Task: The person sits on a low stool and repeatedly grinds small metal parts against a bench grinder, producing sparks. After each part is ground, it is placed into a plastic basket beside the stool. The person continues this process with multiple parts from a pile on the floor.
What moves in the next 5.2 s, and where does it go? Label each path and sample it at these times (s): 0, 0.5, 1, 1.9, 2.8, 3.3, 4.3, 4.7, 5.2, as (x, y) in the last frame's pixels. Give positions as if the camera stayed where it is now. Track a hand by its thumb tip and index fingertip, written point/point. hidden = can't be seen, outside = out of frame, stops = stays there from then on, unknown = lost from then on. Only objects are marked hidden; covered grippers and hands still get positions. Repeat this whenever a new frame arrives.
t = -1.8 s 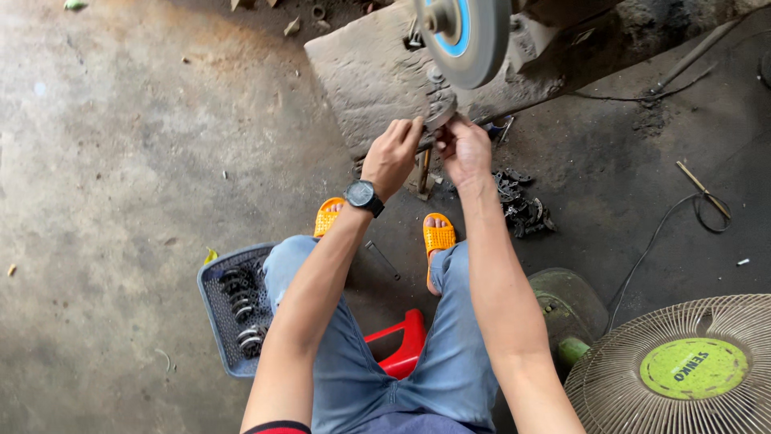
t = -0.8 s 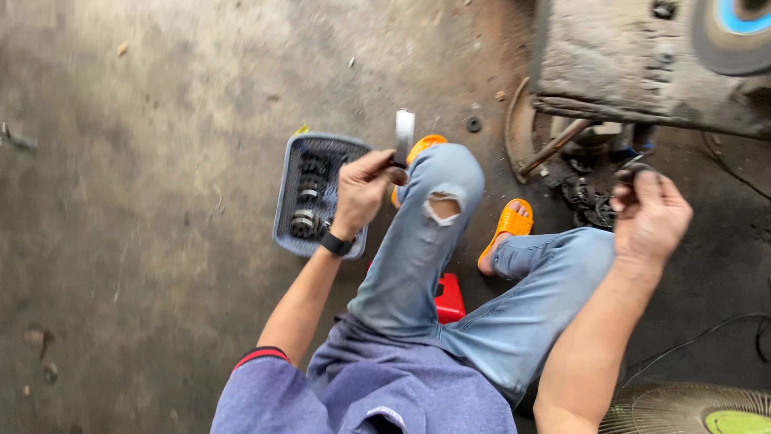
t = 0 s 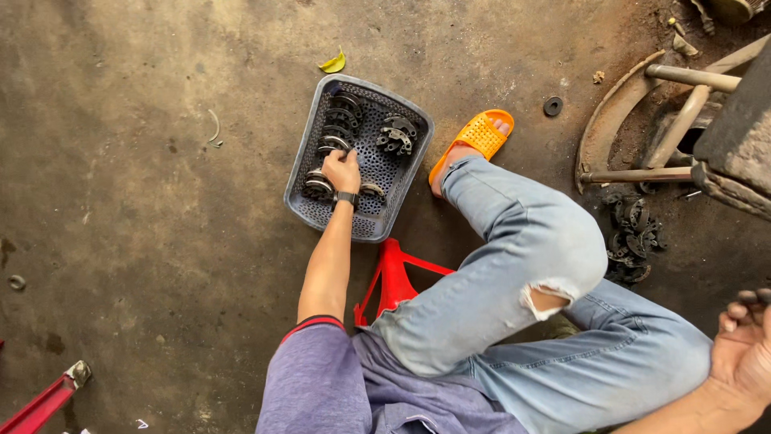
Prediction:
curved metal brake shoe: (337, 152) hidden hidden hidden hidden (356, 165) stops
curved metal brake shoe: hidden hidden hidden (649, 300) (755, 296) outside outside outside outside
left hand: (354, 150)/(349, 157) (356, 136)/(348, 133) (460, 137)/(461, 134) (630, 292)/(643, 266) (702, 300)/(701, 279) outside outside outside outside
right hand: outside/(762, 297) (763, 278)/(751, 277) outside (629, 291)/(637, 298) (752, 296)/(748, 298) outside outside outside outside

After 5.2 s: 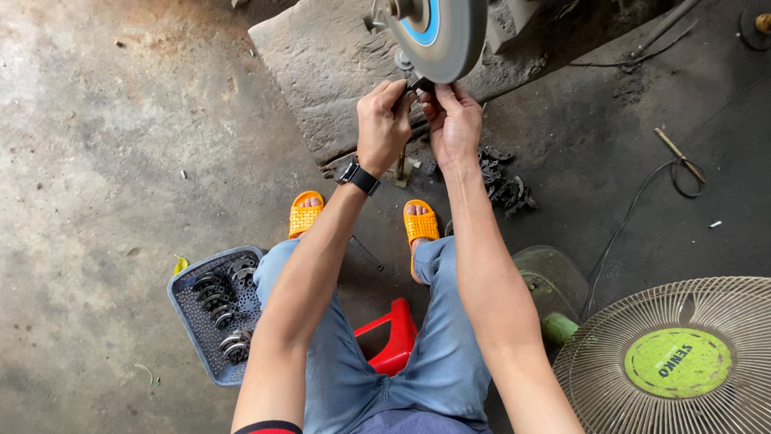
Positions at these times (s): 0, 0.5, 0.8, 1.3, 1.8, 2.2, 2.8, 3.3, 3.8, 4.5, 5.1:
curved metal brake shoe: (419, 84) (423, 84) (407, 85) (409, 84) (415, 84) (407, 85) (406, 86) (416, 92) (410, 87) (407, 88) (401, 87)
left hand: (409, 93)/(408, 98) (416, 89)/(416, 94) (394, 103)/(396, 106) (398, 104)/(400, 104) (406, 97)/(408, 98) (395, 102)/(398, 104) (395, 106)/(396, 110) (410, 113)/(394, 127) (401, 112)/(402, 117) (398, 108)/(399, 117) (389, 111)/(392, 116)
right hand: (437, 80)/(434, 76) (444, 79)/(441, 75) (419, 82)/(418, 79) (422, 83)/(420, 82) (433, 80)/(430, 78) (423, 84)/(421, 81) (419, 82)/(416, 81) (432, 86)/(430, 82) (424, 82)/(420, 83) (423, 84)/(422, 82) (414, 87)/(411, 85)

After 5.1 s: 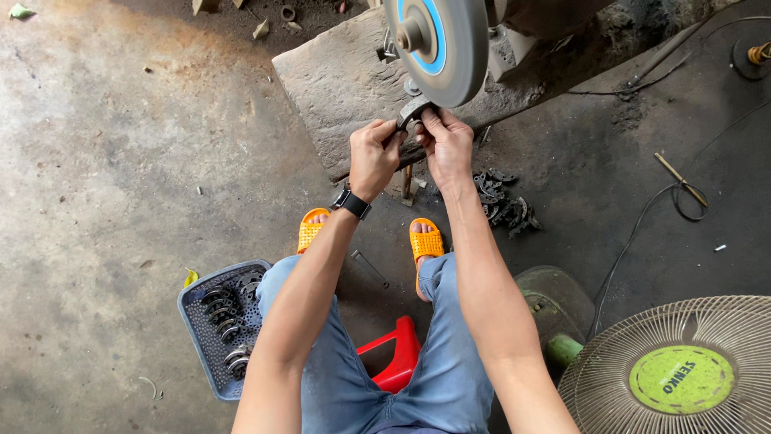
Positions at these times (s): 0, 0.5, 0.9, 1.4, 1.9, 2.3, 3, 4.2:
curved metal brake shoe: (413, 110) (413, 107) (416, 106) (414, 104) (433, 110) (432, 106) (423, 109) (443, 110)
left hand: (401, 132)/(404, 136) (402, 124)/(401, 131) (405, 121)/(402, 126) (404, 118)/(401, 123) (423, 115)/(422, 115) (426, 110)/(425, 110) (406, 119)/(406, 118) (437, 109)/(440, 108)
right hand: (424, 110)/(422, 108) (426, 107)/(424, 106) (430, 104)/(429, 105) (428, 105)/(427, 105) (450, 108)/(448, 107) (452, 105)/(449, 104) (433, 111)/(431, 110) (466, 105)/(462, 107)

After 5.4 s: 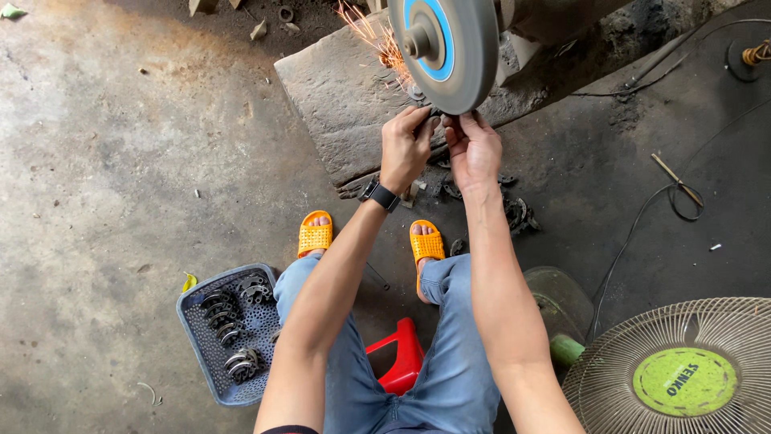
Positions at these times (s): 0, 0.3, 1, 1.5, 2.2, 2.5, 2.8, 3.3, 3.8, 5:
curved metal brake shoe: (441, 113) (418, 110) (428, 111) (400, 112) (413, 109) (419, 110) (407, 111) (415, 109) (408, 111) (413, 104)
left hand: (436, 116)/(437, 118) (406, 125)/(408, 125) (419, 117)/(419, 112) (384, 133)/(385, 128) (400, 134)/(404, 130) (410, 128)/(413, 126) (392, 136)/(395, 130) (405, 128)/(408, 123) (397, 133)/(399, 126) (402, 120)/(402, 120)
right hand: (463, 109)/(459, 108) (433, 112)/(430, 110) (446, 110)/(442, 106) (409, 115)/(408, 110) (424, 108)/(419, 111) (435, 107)/(429, 109) (417, 112)/(414, 112) (430, 107)/(427, 109) (422, 111)/(418, 111) (428, 106)/(424, 107)

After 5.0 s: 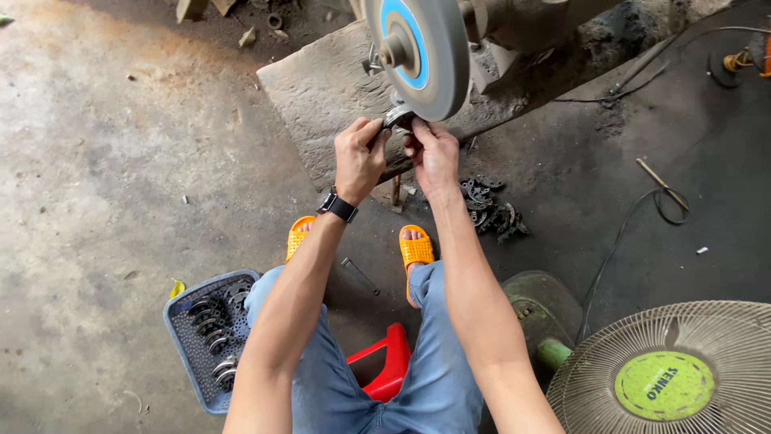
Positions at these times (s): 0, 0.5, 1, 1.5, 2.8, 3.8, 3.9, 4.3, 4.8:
curved metal brake shoe: (399, 115) (439, 131) (426, 128) (403, 133) (417, 135) (437, 128) (426, 130) (372, 199) (88, 391)
left hand: (388, 130)/(388, 130) (420, 134)/(421, 135) (412, 139)/(416, 138) (390, 157)/(394, 150) (399, 152)/(399, 149) (425, 129)/(431, 131) (416, 139)/(416, 138) (371, 234)/(372, 220) (115, 396)/(110, 401)
right hand: (413, 117)/(410, 117) (450, 134)/(444, 136) (442, 125)/(437, 132) (417, 132)/(413, 134) (425, 138)/(424, 135) (458, 117)/(457, 122) (444, 126)/(444, 130) (375, 189)/(373, 188) (392, 234)/(392, 231)

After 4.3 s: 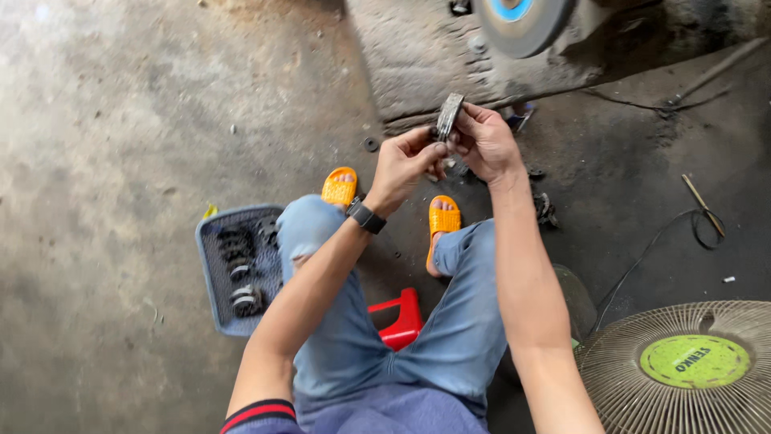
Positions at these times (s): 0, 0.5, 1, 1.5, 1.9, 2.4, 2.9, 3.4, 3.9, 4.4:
curved metal brake shoe: (449, 116) (145, 255) (238, 269) (233, 265) hidden hidden hidden hidden hidden hidden
curved metal brake shoe: hidden hidden hidden hidden hidden (524, 213) (524, 213) (527, 211) (507, 167) (494, 92)
left hand: (445, 146)/(447, 135) (168, 267)/(163, 269) (248, 264)/(248, 270) (242, 256)/(242, 265) (214, 210)/(217, 213) (461, 218)/(462, 203) (438, 211)/(436, 193) (448, 208)/(450, 191) (469, 184)/(479, 134) (475, 106)/(476, 100)
right hand: (452, 110)/(448, 111) (454, 163)/(454, 162) (477, 172)/(478, 171) (465, 171)/(469, 167) (511, 170)/(509, 167) (465, 295)/(467, 294) (519, 224)/(525, 232) (517, 215)/(513, 218) (530, 166)/(515, 173) (499, 97)/(500, 91)

